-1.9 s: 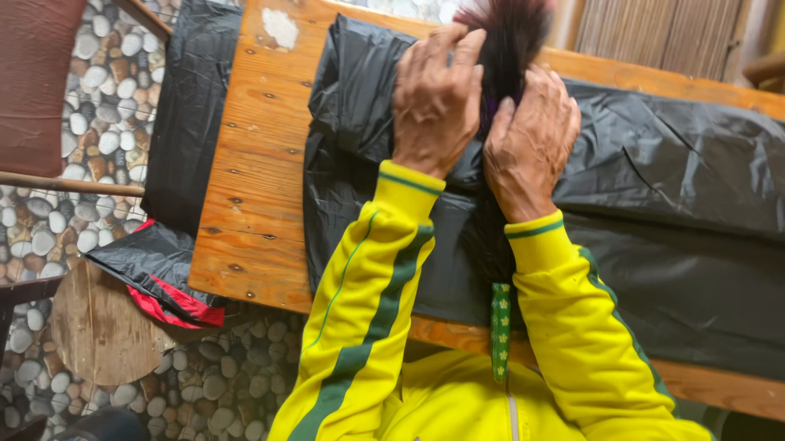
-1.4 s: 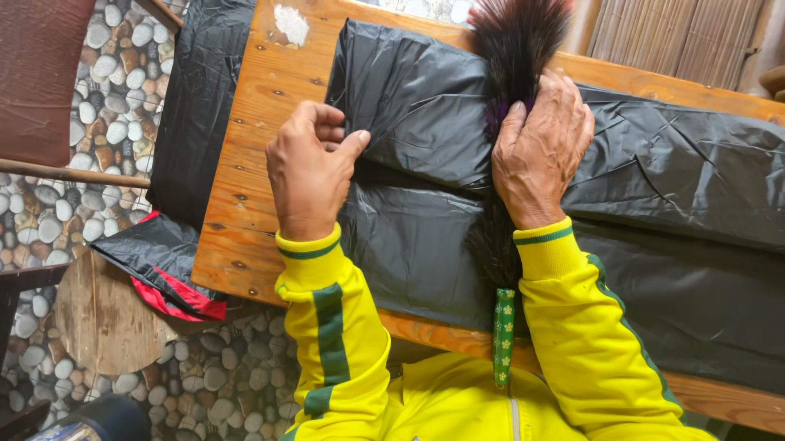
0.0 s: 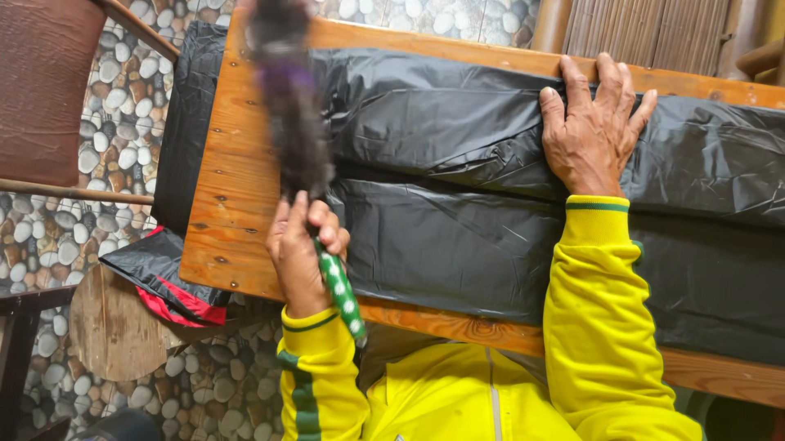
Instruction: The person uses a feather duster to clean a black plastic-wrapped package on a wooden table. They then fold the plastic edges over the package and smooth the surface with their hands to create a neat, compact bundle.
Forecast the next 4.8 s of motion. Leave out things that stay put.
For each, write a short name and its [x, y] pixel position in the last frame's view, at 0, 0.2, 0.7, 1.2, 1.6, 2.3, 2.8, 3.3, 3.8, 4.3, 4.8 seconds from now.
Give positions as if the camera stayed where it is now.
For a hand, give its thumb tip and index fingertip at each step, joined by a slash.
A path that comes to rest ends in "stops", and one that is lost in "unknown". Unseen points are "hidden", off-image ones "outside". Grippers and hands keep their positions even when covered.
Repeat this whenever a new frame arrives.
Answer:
feather duster with green handle: [298, 141] [357, 149] [318, 166] [310, 168] [424, 197] [345, 170] [543, 137] [549, 171] [529, 173] outside [551, 336]
folded black plastic raincoat: [558, 203] [558, 203] [558, 203] [558, 203] [558, 203] [558, 203] [558, 203] [558, 203] [501, 193] [484, 192] [511, 194]
left hand: [303, 195]/[291, 213] [371, 217]/[366, 237] [323, 224]/[332, 259] [289, 240]/[293, 260] [372, 258]/[358, 276] [344, 226]/[352, 264] [547, 229]/[542, 206] [538, 124]/[546, 77] [495, 120]/[494, 59] [505, 121]/[493, 67] [460, 195]/[517, 120]
right hand: [546, 93]/[564, 61] [546, 93]/[565, 60] [543, 96]/[564, 63] [545, 93]/[568, 63] [550, 92]/[569, 65] [546, 97]/[565, 66] [525, 227]/[560, 148] [545, 239]/[552, 187] [535, 240]/[542, 185] outside [584, 407]/[565, 348]

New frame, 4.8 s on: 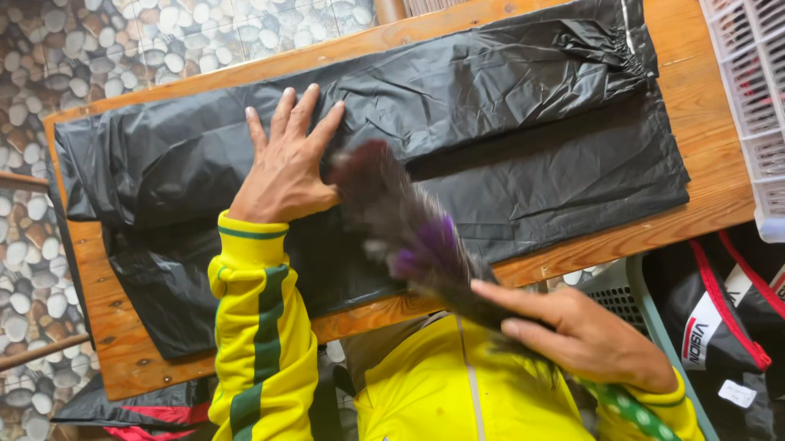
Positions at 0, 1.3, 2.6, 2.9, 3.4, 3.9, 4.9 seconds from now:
feather duster with green handle: [460, 279] [332, 240] [702, 172] [503, 221] [467, 178] [697, 152] [525, 172]
left hand: [331, 193]/[341, 105] [334, 135]/[336, 104] [350, 171]/[343, 89] [356, 141]/[357, 90] [343, 119]/[362, 94] [356, 164]/[355, 90] [349, 138]/[344, 93]
right hand: [507, 328]/[471, 284] [373, 293]/[341, 256] [688, 214]/[709, 177] [541, 302]/[532, 245] [508, 226]/[485, 192] [668, 206]/[698, 161] [534, 227]/[526, 180]

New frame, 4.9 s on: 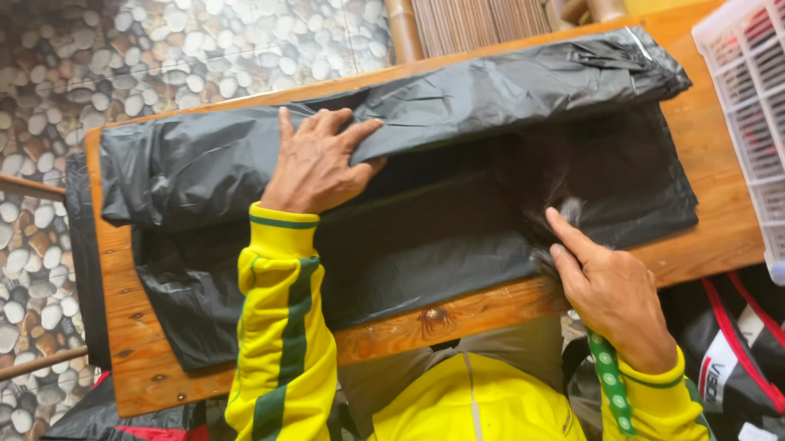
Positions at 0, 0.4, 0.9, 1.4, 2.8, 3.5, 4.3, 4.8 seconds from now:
feather duster with green handle: [549, 202] [352, 257] [225, 296] [491, 230] [653, 195] [254, 333] outside outside
folded black plastic raincoat: [399, 196] [406, 191] [412, 187] [399, 193] [419, 196] [422, 191] [421, 206] [411, 201]
left hand: [384, 162]/[380, 120] [389, 173]/[382, 122] [381, 182]/[376, 129] [382, 182]/[375, 128] [410, 134]/[429, 102] [408, 137]/[424, 116] [468, 182]/[433, 84] [417, 184]/[396, 90]
right hand: [558, 255]/[550, 210] [401, 303]/[371, 264] [322, 333]/[331, 322] [522, 279]/[502, 238] [636, 291]/[640, 246] [407, 374]/[367, 344] outside [783, 343]/outside

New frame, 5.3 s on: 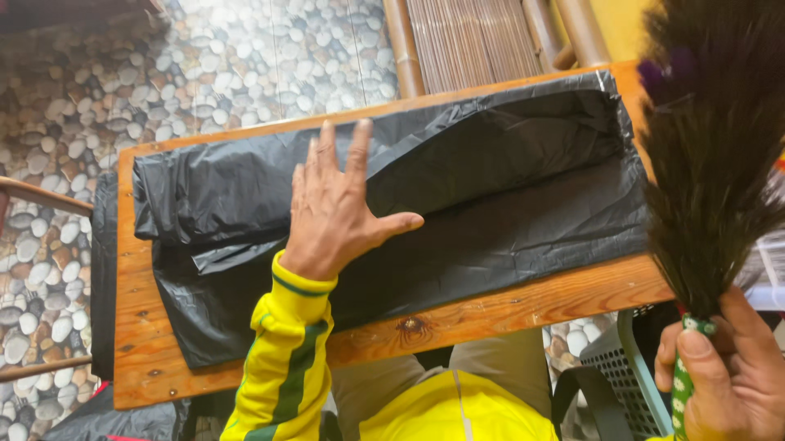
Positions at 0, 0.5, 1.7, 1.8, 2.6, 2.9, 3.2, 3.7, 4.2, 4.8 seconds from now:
feather duster with green handle: [709, 184] [693, 188] [575, 149] [495, 147] [292, 191] [396, 165] [477, 173] [583, 180] [531, 228] [356, 279]
folded black plastic raincoat: [392, 214] [405, 212] [406, 205] [406, 205] [406, 205] [406, 205] [406, 205] [406, 205] [421, 206] [412, 198]
left hand: [423, 220]/[365, 122] [396, 283]/[414, 235] [434, 239]/[403, 184] [446, 252]/[417, 196] [438, 246]/[415, 198] [419, 207]/[412, 156] [420, 193]/[399, 151] [394, 187]/[406, 169] [389, 128]/[387, 137] [388, 136]/[392, 142]
right hand: [690, 337]/[714, 272] [682, 337]/[699, 276] [590, 261]/[592, 209] [529, 268]/[531, 216] [379, 290]/[363, 242] [452, 272]/[447, 227] [526, 250]/[515, 221] [636, 309]/[642, 250] [590, 327]/[584, 280] [428, 326]/[405, 295]

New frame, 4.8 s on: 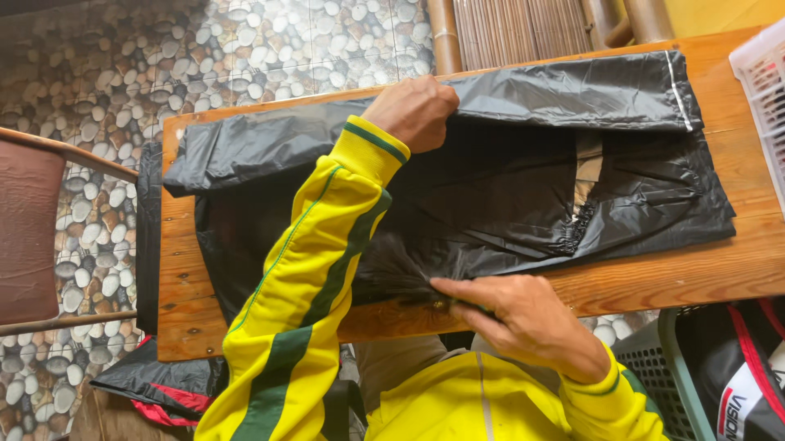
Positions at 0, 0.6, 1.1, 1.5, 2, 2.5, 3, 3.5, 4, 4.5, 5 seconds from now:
feather duster with green handle: [386, 257] [344, 303] [611, 203] [644, 192] [768, 174] [534, 156] [652, 127] [349, 209] [352, 163] [467, 173] [548, 161]
left hand: [425, 112]/[429, 119] [425, 117]/[426, 123] [417, 112]/[420, 116] [413, 119]/[422, 120] [443, 167]/[460, 123] [471, 168]/[468, 127] [484, 190]/[485, 142] [514, 234]/[503, 176] [507, 209]/[492, 164] [434, 158]/[423, 125] [467, 173]/[439, 114]
right hand: [457, 309]/[435, 276] [427, 331]/[400, 309] [631, 296]/[628, 260] [645, 288]/[644, 252] [735, 298]/[753, 269] [584, 248]/[572, 212] [658, 252]/[676, 205] [423, 280]/[404, 250] [431, 256]/[423, 209] [526, 263]/[517, 224] [592, 264]/[593, 224]

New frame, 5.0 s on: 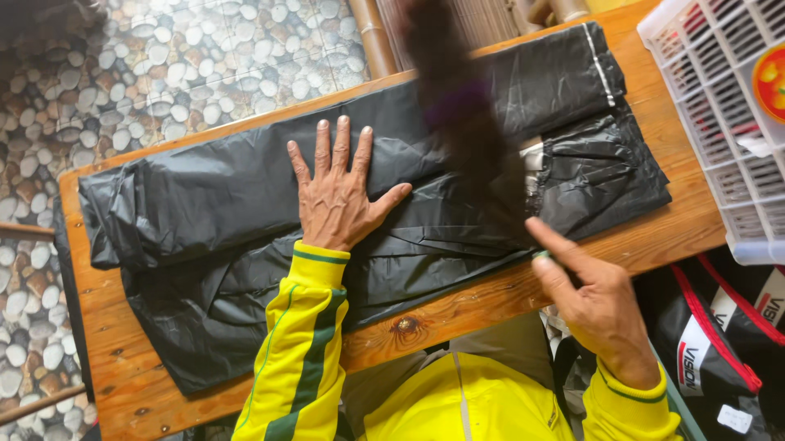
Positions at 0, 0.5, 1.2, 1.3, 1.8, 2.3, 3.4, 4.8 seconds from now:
feather duster with green handle: [485, 165] [629, 146] [643, 196] [582, 201] [350, 284] [226, 334] [560, 277] [351, 302]
folded black plastic raincoat: [380, 202] [380, 202] [399, 204] [399, 200] [395, 205] [389, 204] [383, 218] [405, 219]
left hand: [408, 187]/[368, 129] [387, 184]/[386, 157] [364, 97]/[365, 100] [360, 97]/[362, 103] [356, 115]/[366, 107] [356, 128]/[366, 118] [423, 225]/[429, 206] [417, 160]/[407, 159]
right hand: [544, 264]/[538, 222] [656, 257]/[663, 210] [661, 298]/[660, 255] [633, 315]/[628, 267] [426, 344]/[401, 310] [402, 370]/[374, 344] [676, 404]/[661, 350] [453, 358]/[423, 324]

